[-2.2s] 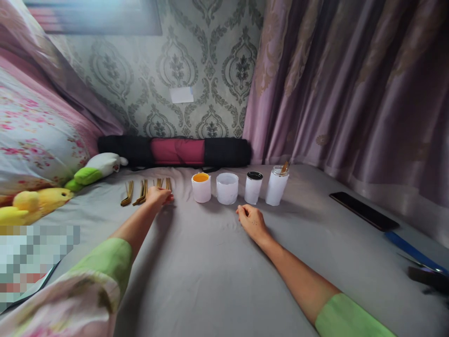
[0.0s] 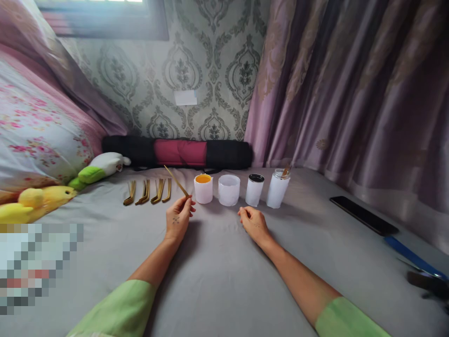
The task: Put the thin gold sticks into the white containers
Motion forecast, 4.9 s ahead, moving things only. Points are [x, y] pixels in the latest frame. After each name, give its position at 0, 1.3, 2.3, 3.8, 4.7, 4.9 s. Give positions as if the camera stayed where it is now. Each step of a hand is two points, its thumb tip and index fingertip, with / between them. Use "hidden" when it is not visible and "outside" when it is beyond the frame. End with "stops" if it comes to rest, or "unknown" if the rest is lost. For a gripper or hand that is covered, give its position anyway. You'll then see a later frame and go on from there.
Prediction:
thin gold paintbrush: [179, 184] [223, 191] [242, 204] [246, 207] [242, 210] [242, 210]
left hand: [193, 201]/[193, 196] [208, 212]/[214, 204] [213, 218]/[219, 210] [216, 210]/[219, 212] [222, 220]/[227, 220] [222, 220]/[226, 220]
right hand: [242, 208]/[239, 215] [240, 209]/[236, 212] [232, 210]/[230, 208] [238, 207]/[236, 209] [238, 210]/[235, 213] [239, 210]/[237, 212]

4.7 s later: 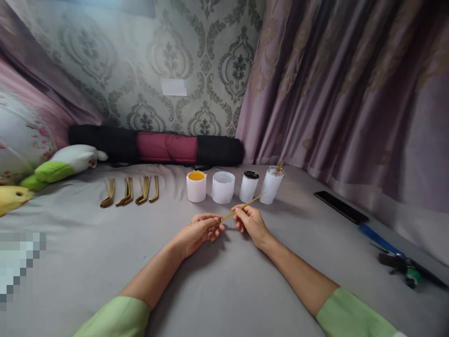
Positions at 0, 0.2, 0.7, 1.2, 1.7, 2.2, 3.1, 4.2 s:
thin gold paintbrush: [241, 208] [241, 207] [235, 210] [238, 212] [258, 201] [297, 167] [297, 154] [280, 168]
left hand: [221, 219]/[224, 218] [220, 219]/[224, 219] [218, 219]/[220, 218] [217, 219]/[219, 219] [211, 215]/[214, 216] [204, 213]/[207, 211] stops
right hand: [236, 208]/[233, 210] [238, 207]/[235, 210] [260, 197]/[255, 199] [268, 199]/[265, 202] [287, 186]/[286, 189] [335, 151]/[329, 154] [324, 131]/[318, 137] [289, 155]/[288, 160]

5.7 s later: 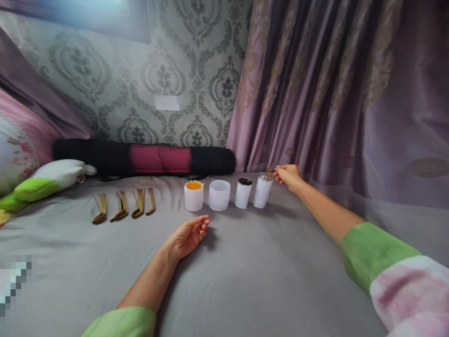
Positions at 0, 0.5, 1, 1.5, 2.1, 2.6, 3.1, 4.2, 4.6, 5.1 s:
left hand: [205, 220]/[207, 217] [205, 219]/[207, 217] [207, 220]/[208, 217] [206, 221]/[207, 217] [205, 220]/[206, 217] [199, 215]/[200, 214] [182, 209]/[181, 208] unknown
right hand: [276, 167]/[274, 171] [283, 177]/[281, 179] [269, 200]/[267, 202] [242, 209]/[240, 212] [225, 211]/[222, 218] [223, 213]/[220, 219] stops

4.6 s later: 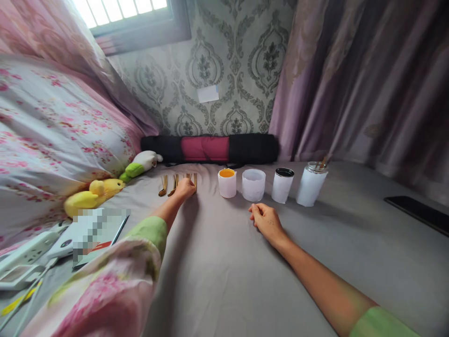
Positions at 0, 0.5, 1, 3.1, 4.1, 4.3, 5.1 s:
left hand: [194, 189]/[195, 189] [196, 191]/[196, 190] [193, 192]/[195, 190] [199, 186]/[197, 186] [210, 191]/[210, 188] [213, 194]/[214, 191] [221, 198]/[221, 193]

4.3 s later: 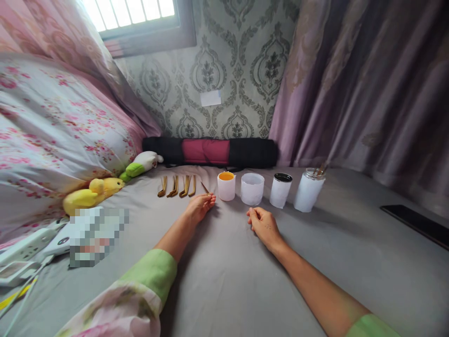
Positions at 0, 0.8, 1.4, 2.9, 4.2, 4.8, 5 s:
thin gold paintbrush: [206, 190] [208, 181] [230, 179] [259, 201] [262, 205] stops
left hand: [212, 197]/[213, 193] [219, 200]/[220, 196] [227, 207]/[231, 201] [231, 218]/[240, 210] [234, 217]/[239, 214] stops

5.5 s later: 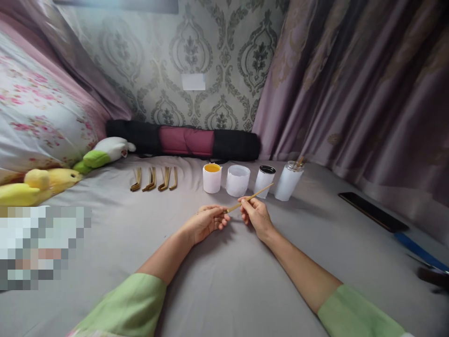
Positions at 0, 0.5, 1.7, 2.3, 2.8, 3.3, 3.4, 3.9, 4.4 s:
thin gold paintbrush: [249, 198] [240, 203] [244, 203] [242, 202] [271, 191] [321, 160] [325, 155] [328, 150] hidden
right hand: [242, 199]/[239, 201] [259, 191]/[253, 196] [271, 189]/[267, 192] [274, 187]/[271, 190] [303, 176]/[301, 180] [375, 137]/[366, 145] [386, 128]/[373, 138] [380, 122]/[368, 129] unknown

